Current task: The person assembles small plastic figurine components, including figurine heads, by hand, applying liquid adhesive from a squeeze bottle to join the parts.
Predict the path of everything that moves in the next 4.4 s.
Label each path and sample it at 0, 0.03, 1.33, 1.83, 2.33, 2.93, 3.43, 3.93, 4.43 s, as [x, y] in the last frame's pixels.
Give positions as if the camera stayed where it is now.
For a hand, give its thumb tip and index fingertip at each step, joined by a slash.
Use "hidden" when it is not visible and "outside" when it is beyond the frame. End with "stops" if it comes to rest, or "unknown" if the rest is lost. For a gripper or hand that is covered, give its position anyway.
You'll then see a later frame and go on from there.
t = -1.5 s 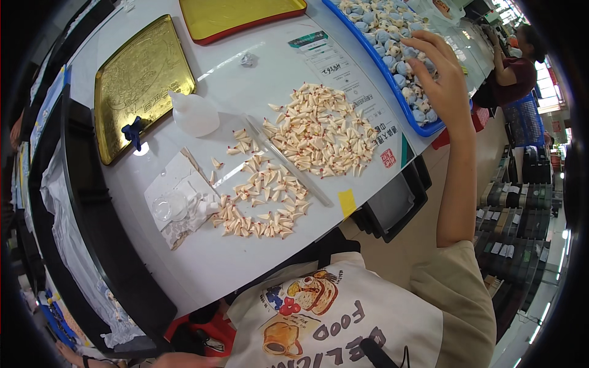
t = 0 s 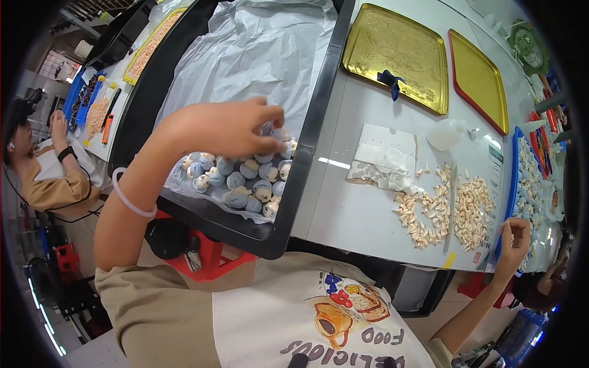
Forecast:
blue-haired figurine head: [273, 140] [273, 140] [277, 255] [386, 250] [396, 221] [387, 232] stops
pointed cream figurine ear: hidden hidden hidden [474, 190] [404, 155] [397, 152] [412, 221] [392, 236] [392, 234]
left hand: [279, 143]/[271, 131] [273, 148]/[266, 135] [266, 266]/[296, 264] [381, 266]/[396, 245] [386, 246]/[400, 229] [386, 248]/[400, 223] [382, 247]/[395, 214] [383, 262]/[392, 215] [384, 261]/[391, 215]
right hand: [509, 226]/[510, 227] [509, 225]/[509, 225] [503, 221]/[505, 218] [473, 192]/[480, 186] [411, 154]/[417, 141] [402, 154]/[405, 142] [408, 220]/[425, 214] [389, 236]/[406, 232] [418, 225]/[424, 212]

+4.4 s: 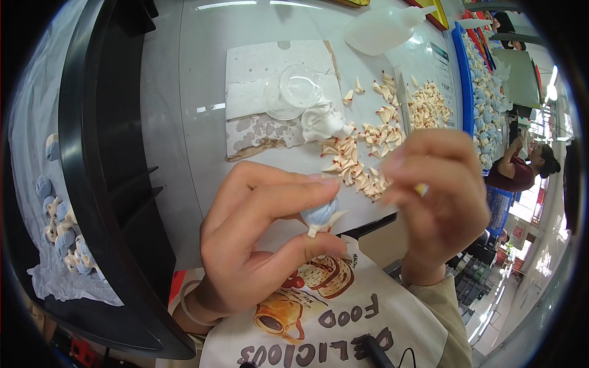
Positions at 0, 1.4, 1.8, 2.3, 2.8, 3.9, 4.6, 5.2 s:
blue-haired figurine head: [319, 213] [318, 212] [307, 207] [310, 212] [325, 216] [319, 207] [311, 213] [318, 207]
pointed cream figurine ear: [337, 217] [332, 218] [319, 210] hidden hidden hidden hidden hidden
pointed cream figurine ear: hidden hidden [422, 126] [411, 104] [319, 85] [344, 205] [328, 213] hidden
left hand: [339, 256]/[323, 191] [337, 263]/[323, 192] [323, 228]/[318, 182] [317, 224]/[320, 188] [329, 236]/[335, 200] [340, 249]/[309, 173] [326, 257]/[301, 184] [317, 244]/[254, 147]
right hand: [373, 189]/[383, 173] [424, 128]/[427, 120] [429, 130]/[430, 110] [401, 113]/[425, 98] [346, 88]/[335, 70] [349, 213]/[363, 192] [335, 213]/[344, 211] [320, 236]/[318, 222]

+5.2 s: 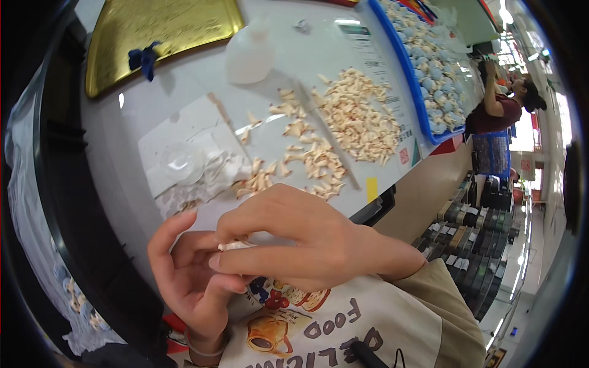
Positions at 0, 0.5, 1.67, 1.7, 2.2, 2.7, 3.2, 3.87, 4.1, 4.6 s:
blue-haired figurine head: [236, 247] [447, 86] hidden hidden hidden hidden hidden hidden hidden hidden
blue-haired figurine head: hidden hidden hidden hidden hidden hidden [112, 309] [165, 294] [190, 285] [250, 260]
pointed cream figurine ear: hidden hidden hidden hidden [370, 105] hidden hidden hidden [363, 72] [189, 148]
left hand: [239, 278]/[180, 211] [219, 255]/[195, 214] [257, 351]/[243, 336] outside/[247, 353] [81, 297]/[72, 285] [100, 298]/[88, 276] [130, 323]/[112, 300] [291, 355]/[281, 354] [283, 318]/[277, 305] [267, 278]/[250, 252]
right hand: [249, 269]/[232, 262] [445, 85]/[445, 74] [374, 100]/[365, 84] [371, 101]/[360, 85] [381, 106]/[383, 99] [411, 94]/[405, 84] [408, 87]/[402, 84] [402, 78]/[399, 71] [372, 75]/[371, 62] [202, 144]/[194, 128]

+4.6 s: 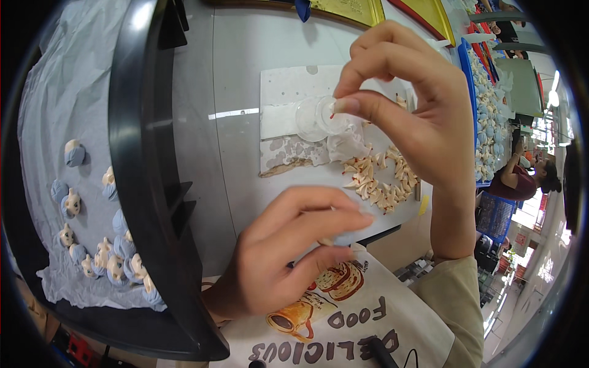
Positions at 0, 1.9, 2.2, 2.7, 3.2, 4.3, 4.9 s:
blue-haired figurine head: [341, 236] [327, 230] [324, 225] [329, 227] [330, 232] [328, 224] [323, 223]
pointed cream figurine ear: [334, 109] [344, 235] [342, 228] [347, 234] [348, 235] [344, 232] [338, 229]
left hand: [346, 258]/[350, 229] [344, 265]/[321, 212] [341, 258]/[322, 209] [351, 262]/[326, 205] [338, 258]/[337, 214] [332, 249]/[336, 196] [334, 251]/[325, 203]
right hand: [348, 110]/[355, 93] [343, 220]/[358, 226] [340, 216]/[356, 220] [359, 218]/[372, 185] [351, 214]/[366, 190] [397, 160]/[403, 150] [400, 190]/[405, 171]

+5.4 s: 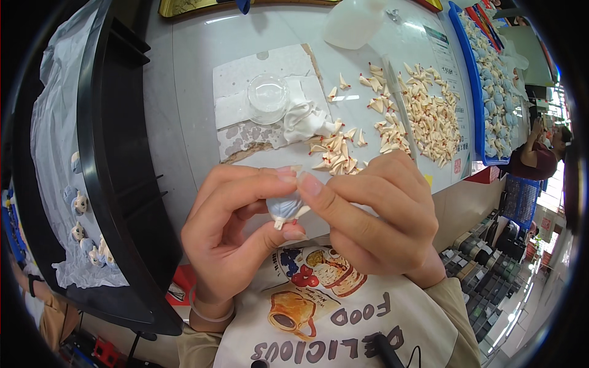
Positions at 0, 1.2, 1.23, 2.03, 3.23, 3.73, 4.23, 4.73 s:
blue-haired figurine head: [284, 205] [297, 221] [296, 222] [300, 223] [289, 207] [250, 206] [283, 218] [305, 219]
pointed cream figurine ear: [301, 213] [313, 221] [312, 221] [316, 218] [301, 222] [238, 210] [263, 216] [289, 217]
left hand: [298, 230]/[283, 181] [315, 255]/[304, 195] [316, 260]/[305, 196] [321, 254]/[309, 200] [308, 235]/[272, 163] [285, 248]/[231, 167] [300, 242]/[273, 196] [310, 243]/[312, 201]
right hand: [345, 217]/[311, 187] [352, 212]/[324, 202] [351, 213]/[324, 204] [371, 215]/[336, 208] [372, 183]/[373, 159] [332, 173]/[320, 169] [334, 163]/[328, 158] [373, 78]/[359, 62]

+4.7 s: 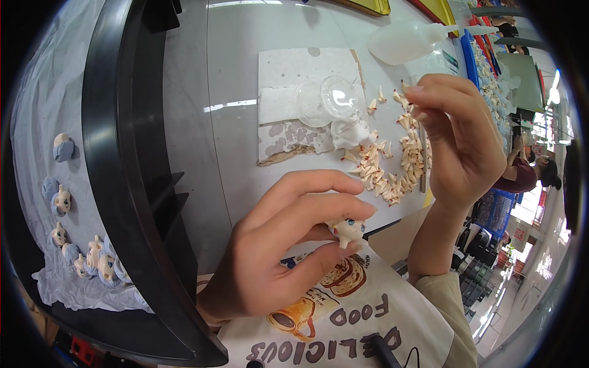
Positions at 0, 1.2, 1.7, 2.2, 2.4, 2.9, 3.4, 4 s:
blue-haired figurine head: [348, 228] [358, 236] [336, 218] [329, 227] [327, 227] [333, 216] [499, 132] [507, 152]
pointed cream figurine ear: [406, 90] [334, 97] [413, 175] [345, 226] [341, 225] hidden hidden hidden
left hand: [349, 251]/[358, 211] [360, 259]/[366, 220] [360, 267]/[327, 192] [339, 281]/[300, 202] [341, 284]/[302, 206] [337, 240]/[279, 138] [311, 209]/[279, 140] outside/[322, 362]
right hand: [422, 103]/[417, 87] [348, 105]/[356, 93] [432, 191]/[423, 166] [342, 227]/[360, 222] [341, 224]/[357, 224] [332, 246]/[349, 217] [491, 137]/[500, 119] [501, 152]/[510, 138]

